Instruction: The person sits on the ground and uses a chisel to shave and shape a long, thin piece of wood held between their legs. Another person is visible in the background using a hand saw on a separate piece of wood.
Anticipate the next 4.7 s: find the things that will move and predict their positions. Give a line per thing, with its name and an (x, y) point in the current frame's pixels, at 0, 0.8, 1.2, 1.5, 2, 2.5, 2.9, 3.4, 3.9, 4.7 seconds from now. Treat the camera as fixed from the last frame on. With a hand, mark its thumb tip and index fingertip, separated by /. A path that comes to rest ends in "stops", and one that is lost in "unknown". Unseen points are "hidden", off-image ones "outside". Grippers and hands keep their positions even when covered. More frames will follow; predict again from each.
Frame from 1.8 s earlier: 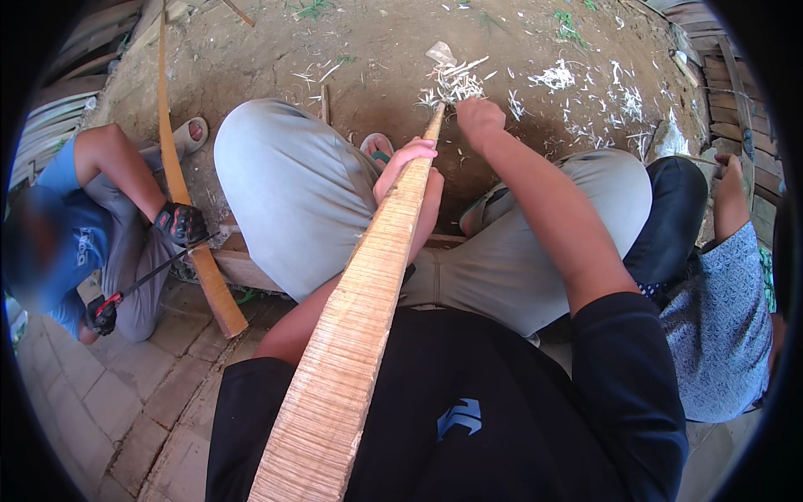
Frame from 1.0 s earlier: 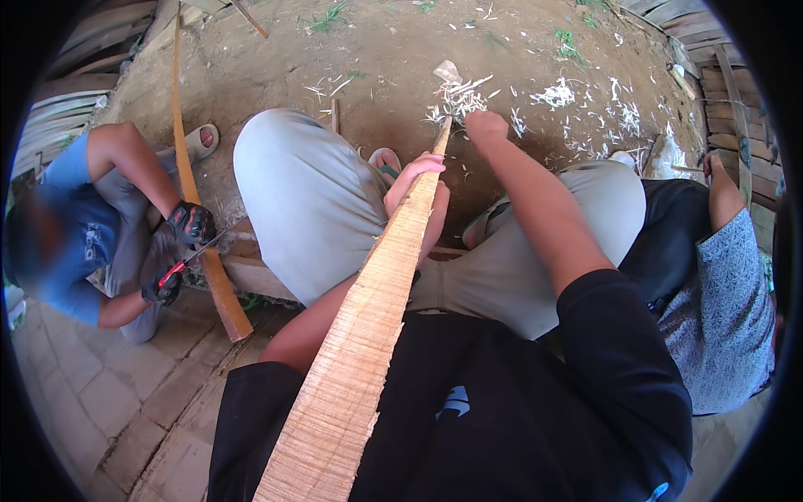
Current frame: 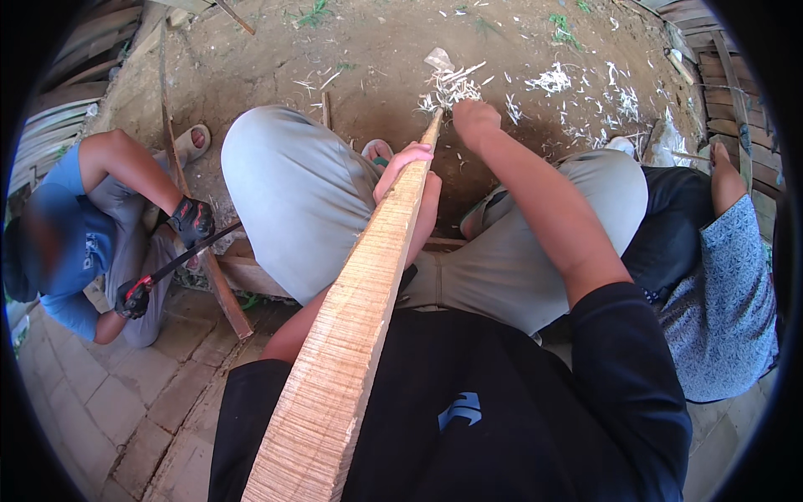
long tapered wooden strip: (373, 271) (399, 299) (387, 297) (352, 271) (389, 276) (402, 271) (381, 268) (370, 266) (364, 258) (363, 249)
right hand: (466, 123)/(464, 119) (468, 117)/(471, 119) (460, 120)/(463, 120) (470, 120)/(474, 119) (474, 116)/(478, 123) (469, 122)/(478, 118) (464, 129)/(470, 125) (461, 122)/(465, 120) (476, 116)/(480, 123) (468, 114)/(467, 113)

